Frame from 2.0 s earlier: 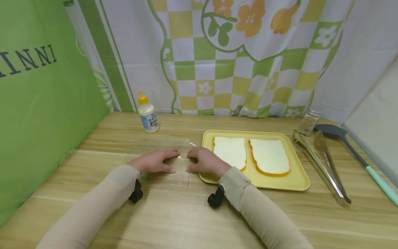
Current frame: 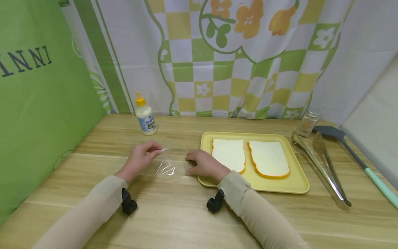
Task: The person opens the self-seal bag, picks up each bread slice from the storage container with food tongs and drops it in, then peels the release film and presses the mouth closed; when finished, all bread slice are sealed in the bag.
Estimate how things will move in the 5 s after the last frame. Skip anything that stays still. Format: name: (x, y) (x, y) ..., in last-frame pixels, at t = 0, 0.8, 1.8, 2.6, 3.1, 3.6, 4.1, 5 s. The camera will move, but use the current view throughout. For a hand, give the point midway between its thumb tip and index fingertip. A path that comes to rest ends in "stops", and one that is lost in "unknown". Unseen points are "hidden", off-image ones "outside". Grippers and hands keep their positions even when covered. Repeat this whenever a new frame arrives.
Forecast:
metal food tongs: (323, 166) (323, 166) (323, 166) (323, 166) (324, 167) (324, 168) (300, 154) (264, 153)
right hand: (189, 165) (189, 165) (227, 152) (309, 153) (326, 163) (327, 167) (310, 162) (273, 154)

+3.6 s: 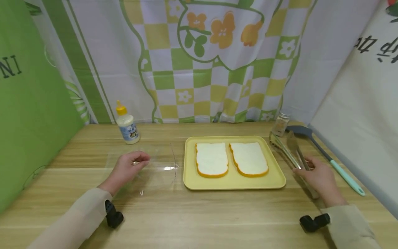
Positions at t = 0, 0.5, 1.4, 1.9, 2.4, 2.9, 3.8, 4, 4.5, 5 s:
metal food tongs: (296, 162) (275, 151) (243, 152) (240, 154) (239, 158) (236, 157) (221, 152) (216, 155) (218, 161) (232, 157)
white bread slice with orange crust: (212, 160) (212, 160) (212, 160) (212, 160) (210, 161) (208, 163) (200, 161) (198, 160) (195, 160) (205, 165)
right hand: (300, 161) (285, 158) (252, 153) (246, 154) (246, 158) (244, 158) (230, 156) (226, 160) (226, 164) (238, 159)

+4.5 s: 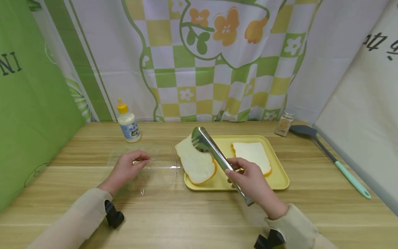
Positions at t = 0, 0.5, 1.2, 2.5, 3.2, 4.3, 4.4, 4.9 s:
metal food tongs: (220, 161) (234, 157) (239, 160) (228, 167) (249, 148) (234, 153) stops
white bread slice with orange crust: (197, 160) (207, 165) (207, 165) (202, 164) (223, 147) (209, 143) stops
right hand: (228, 164) (241, 160) (244, 160) (235, 168) (253, 153) (244, 156) stops

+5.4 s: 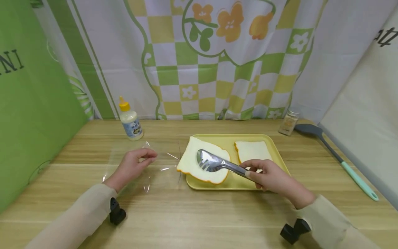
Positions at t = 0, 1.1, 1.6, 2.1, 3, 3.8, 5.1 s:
metal food tongs: (233, 168) (221, 173) (211, 170) (204, 167) (198, 169) (192, 171) (205, 172)
white bread slice with orange crust: (203, 160) (191, 170) (181, 169) (173, 165) (169, 165) (165, 166) (161, 169)
left hand: (159, 157) (164, 157) stops
right hand: (244, 170) (231, 173) (221, 170) (212, 166) (205, 169) (200, 171) (214, 172)

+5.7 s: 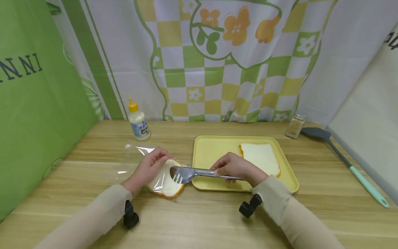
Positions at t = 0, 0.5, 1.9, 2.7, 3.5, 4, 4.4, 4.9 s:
clear plastic self-seal bag: (154, 169) (154, 167) (153, 166) (151, 170) (150, 173) (147, 171) stops
metal food tongs: (207, 174) (206, 171) (202, 170) (199, 172) (200, 172) (199, 169) (200, 176) (204, 179)
white bread slice with orange crust: (166, 178) (164, 173) (160, 173) (158, 176) (158, 180) (157, 174) stops
left hand: (172, 157) (166, 152) (168, 155) (169, 156) (170, 153) (162, 149) (159, 145) (161, 144)

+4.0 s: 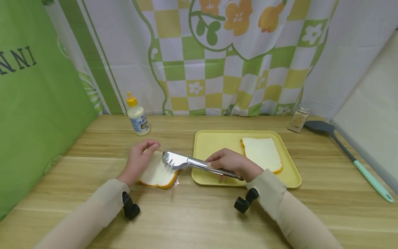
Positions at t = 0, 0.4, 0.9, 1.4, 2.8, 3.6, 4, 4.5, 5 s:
clear plastic self-seal bag: (147, 166) (146, 167) (148, 166) (153, 167) (154, 169) (151, 168) (153, 164) (155, 164) (153, 167)
metal food tongs: (200, 165) (201, 171) (205, 175) (202, 171) (194, 170) (193, 169) (193, 165) (192, 168) (189, 170)
white bread slice with orange crust: (157, 169) (158, 171) (159, 169) (156, 169) (147, 165) (149, 163) (149, 157) (147, 159) (145, 164)
left hand: (162, 144) (159, 141) (161, 140) (171, 147) (170, 146) (164, 164) (161, 156) (162, 152) (161, 151)
right hand: (209, 165) (210, 170) (214, 174) (212, 171) (201, 171) (202, 171) (202, 168) (199, 171) (198, 173)

